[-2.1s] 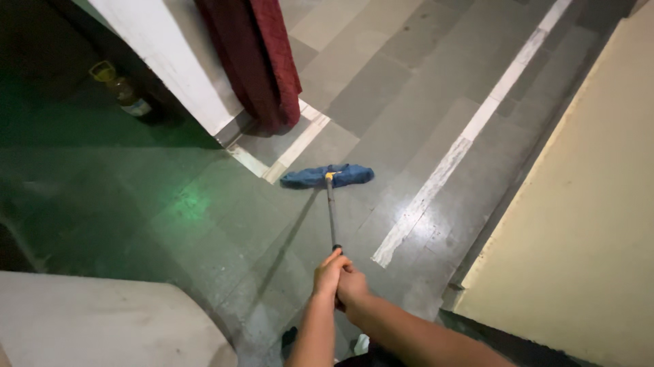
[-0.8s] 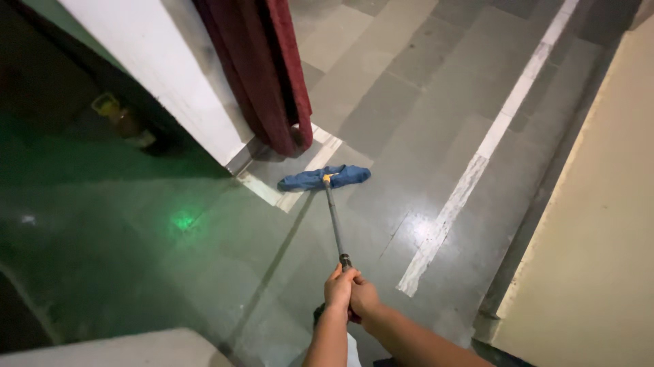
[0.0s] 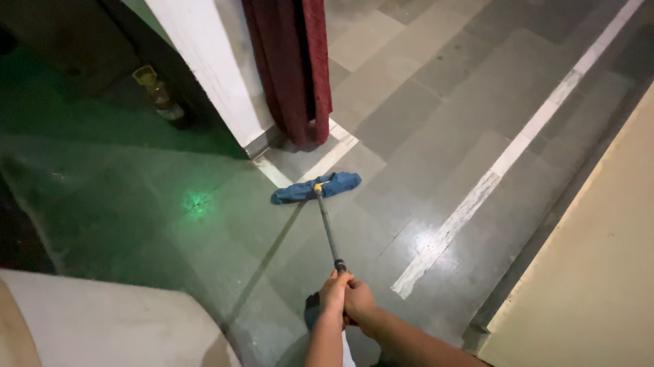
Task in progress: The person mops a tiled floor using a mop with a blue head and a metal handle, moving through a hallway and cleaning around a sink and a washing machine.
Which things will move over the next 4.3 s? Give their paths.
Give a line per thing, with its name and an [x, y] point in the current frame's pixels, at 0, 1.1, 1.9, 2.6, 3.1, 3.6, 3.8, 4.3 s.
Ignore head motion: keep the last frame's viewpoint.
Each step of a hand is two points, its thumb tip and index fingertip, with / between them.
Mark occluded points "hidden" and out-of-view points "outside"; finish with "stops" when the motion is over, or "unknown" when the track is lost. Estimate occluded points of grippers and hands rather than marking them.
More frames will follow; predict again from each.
mop with blue head and metal handle: [322, 204] [287, 154] [294, 212] [288, 178] [273, 142] [284, 170] [283, 189] [296, 209]
left hand: [349, 273]/[339, 268] [326, 207]/[323, 206] [343, 283]/[325, 276] [334, 243]/[320, 242] [314, 199]/[302, 200] [323, 236]/[308, 232] [327, 256]/[317, 253] [340, 275]/[325, 270]
right hand: [340, 282]/[336, 286] [317, 214]/[313, 222] [331, 289]/[328, 295] [324, 247]/[321, 251] [303, 198]/[298, 205] [308, 240]/[305, 244] [312, 258]/[309, 267] [326, 278]/[323, 289]

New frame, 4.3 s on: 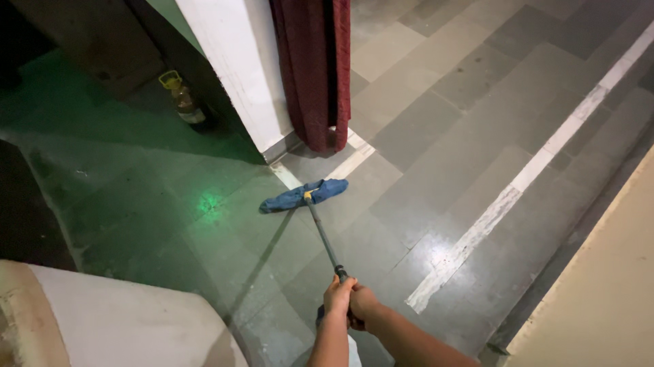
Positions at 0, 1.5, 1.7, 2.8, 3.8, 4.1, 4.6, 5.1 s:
mop with blue head and metal handle: [314, 211] [299, 168] [299, 182] [306, 208] [295, 158] [301, 178] [321, 223] [325, 241]
left hand: [353, 279]/[338, 273] [339, 234]/[326, 231] [342, 254]/[327, 250] [358, 283]/[336, 275] [335, 226]/[321, 224] [341, 251]/[332, 248] [365, 293]/[354, 287] [369, 313]/[351, 304]
right hand: [340, 281]/[336, 291] [328, 237]/[324, 237] [328, 256]/[326, 260] [345, 287]/[340, 293] [325, 227]/[321, 229] [330, 253]/[325, 257] [351, 298]/[347, 309] [361, 319]/[356, 332]

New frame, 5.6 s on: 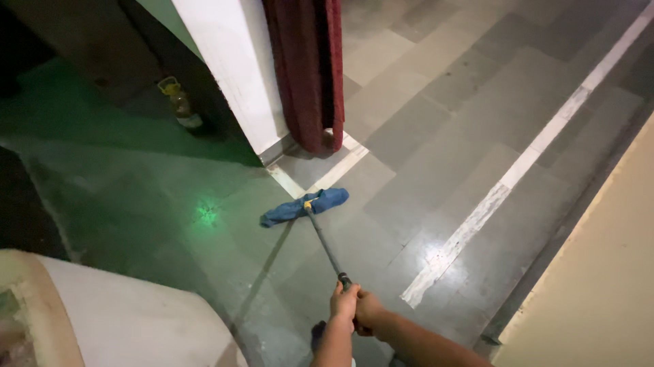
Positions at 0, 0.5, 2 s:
mop with blue head and metal handle: [315, 222] [303, 208] [295, 244]
left hand: [357, 285]/[340, 280] [354, 279]/[336, 269] outside/[271, 345]
right hand: [344, 291]/[342, 296] [345, 283]/[340, 293] [365, 287]/[358, 276]

